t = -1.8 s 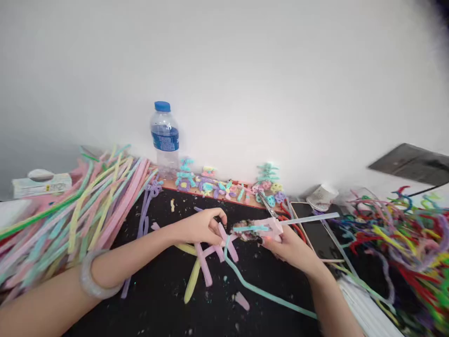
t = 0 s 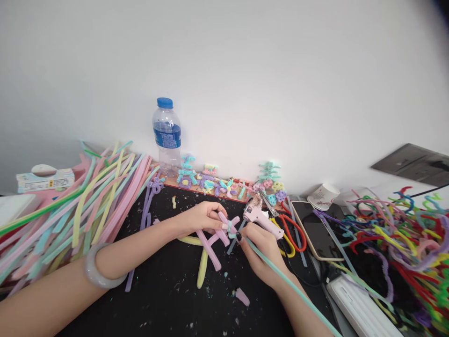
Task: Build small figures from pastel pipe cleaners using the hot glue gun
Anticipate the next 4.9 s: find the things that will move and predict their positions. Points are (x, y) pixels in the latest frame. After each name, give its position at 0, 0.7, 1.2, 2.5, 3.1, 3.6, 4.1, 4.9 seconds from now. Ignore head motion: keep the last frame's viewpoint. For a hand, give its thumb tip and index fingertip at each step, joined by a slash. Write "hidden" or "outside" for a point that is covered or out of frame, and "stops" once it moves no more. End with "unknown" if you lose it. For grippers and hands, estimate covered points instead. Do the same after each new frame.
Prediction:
pink, yellow and teal pipe cleaner figure: (213, 239) (213, 241) (212, 243) (212, 252) (214, 248) (215, 241) (215, 238) (216, 238)
left hand: (229, 227)/(225, 220) (230, 231)/(225, 221) (228, 234)/(224, 221) (229, 249)/(227, 230) (230, 243)/(234, 226) (230, 233)/(232, 224) (231, 226)/(228, 218) (232, 226)/(232, 222)
right hand: (243, 236)/(243, 247) (242, 236)/(239, 244) (242, 236)/(243, 245) (240, 230)/(240, 235) (237, 232)/(240, 235) (239, 230)/(240, 236) (242, 226)/(243, 233) (245, 223)/(240, 219)

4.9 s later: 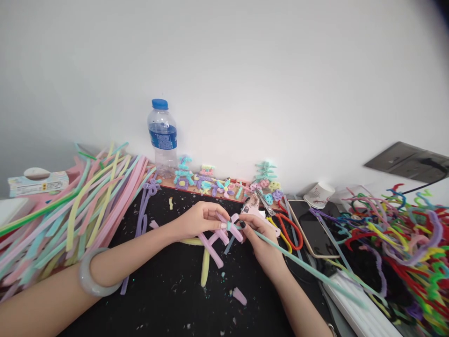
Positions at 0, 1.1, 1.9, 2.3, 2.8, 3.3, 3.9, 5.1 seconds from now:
pink, yellow and teal pipe cleaner figure: (213, 238) (214, 243) (217, 241) (217, 241) (217, 242) (217, 241) (217, 241) (233, 215)
left hand: (228, 226)/(229, 222) (230, 231)/(227, 219) (225, 239)/(231, 214) (225, 239)/(230, 215) (225, 239)/(230, 217) (234, 232)/(231, 234) (233, 229)/(231, 234) (236, 221)/(239, 228)
right hand: (242, 223)/(237, 219) (231, 233)/(235, 236) (232, 233)/(238, 232) (233, 232)/(239, 232) (233, 233)/(238, 232) (234, 234)/(238, 232) (234, 234)/(238, 232) (245, 233)/(239, 219)

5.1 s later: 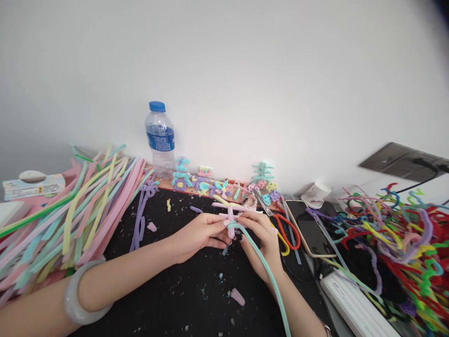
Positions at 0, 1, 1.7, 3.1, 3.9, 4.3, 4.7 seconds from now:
pink hot glue gun: (251, 205) (251, 205) (255, 208) (258, 218) (250, 222) stops
pink, yellow and teal pipe cleaner figure: (230, 215) (222, 199) (210, 185) stops
left hand: (233, 221)/(237, 229) (222, 215)/(229, 219) (214, 201)/(219, 200) (216, 206)/(220, 208) stops
right hand: (243, 233)/(236, 220) (234, 238)/(222, 232) (260, 217)/(260, 207) (250, 227)/(249, 222) (245, 230)/(238, 219) (245, 228)/(239, 217) (247, 229)/(243, 222)

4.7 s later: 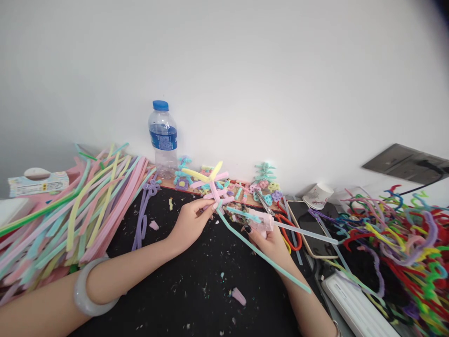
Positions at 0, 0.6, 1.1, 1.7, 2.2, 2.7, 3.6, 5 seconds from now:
pink hot glue gun: (255, 220) (274, 207) (259, 208) (263, 210) stops
pink, yellow and teal pipe cleaner figure: (213, 187) (210, 185) (203, 191) (214, 207) (217, 211) (217, 214) (218, 214) (223, 223)
left hand: (216, 204)/(219, 207) (214, 203)/(219, 204) (209, 210)/(213, 212) (214, 224)/(219, 226) (219, 228)/(221, 236) (219, 228)/(219, 241) (221, 235)/(223, 245) (225, 240)/(227, 241)
right hand: (249, 229)/(244, 222) (269, 214)/(267, 209) (256, 220)/(263, 201) (234, 240)/(234, 250) (237, 231)/(238, 244) (239, 234)/(238, 245) (234, 238)/(231, 243) (239, 240)/(234, 242)

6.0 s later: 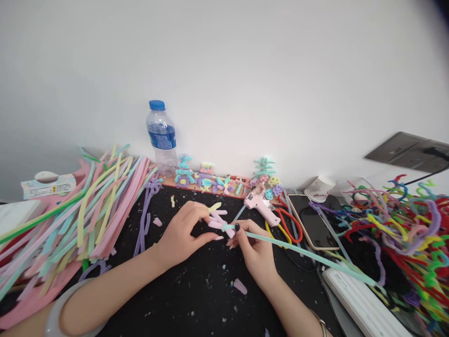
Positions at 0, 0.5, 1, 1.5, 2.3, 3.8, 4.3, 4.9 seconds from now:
pink hot glue gun: (260, 204) (260, 204) (260, 204) (260, 204) (260, 204) (285, 191) (304, 208) (238, 219)
pink, yellow and teal pipe cleaner figure: (220, 222) (240, 207) (211, 255) (207, 256) (209, 252) (203, 249) (200, 223) (203, 227)
left hand: (218, 232)/(213, 224) (184, 188)/(195, 190) (220, 246)/(226, 241) (224, 243)/(225, 237) (224, 235)/(228, 232) (218, 231)/(221, 234) (205, 204)/(205, 203) (207, 211)/(209, 207)
right hand: (236, 227)/(230, 234) (267, 206)/(268, 218) (232, 234)/(237, 241) (229, 235)/(234, 243) (234, 231)/(244, 244) (282, 202)/(279, 200) (280, 210)/(283, 200) (235, 229)/(229, 217)

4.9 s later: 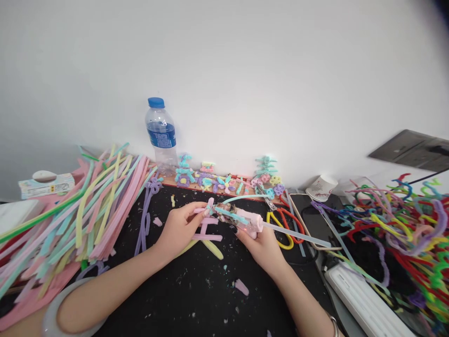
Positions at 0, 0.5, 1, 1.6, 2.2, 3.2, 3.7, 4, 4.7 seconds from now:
pink hot glue gun: (241, 219) (242, 217) (242, 217) (240, 220) (235, 223) (244, 218) (237, 222) (233, 225) (233, 225)
right hand: (237, 229)/(231, 217) (238, 227)/(233, 214) (239, 227)/(233, 213) (236, 230)/(231, 218) (233, 233)/(226, 226) (239, 227)/(234, 217) (235, 232)/(228, 225) (232, 234)/(227, 232) (232, 234)/(229, 232)

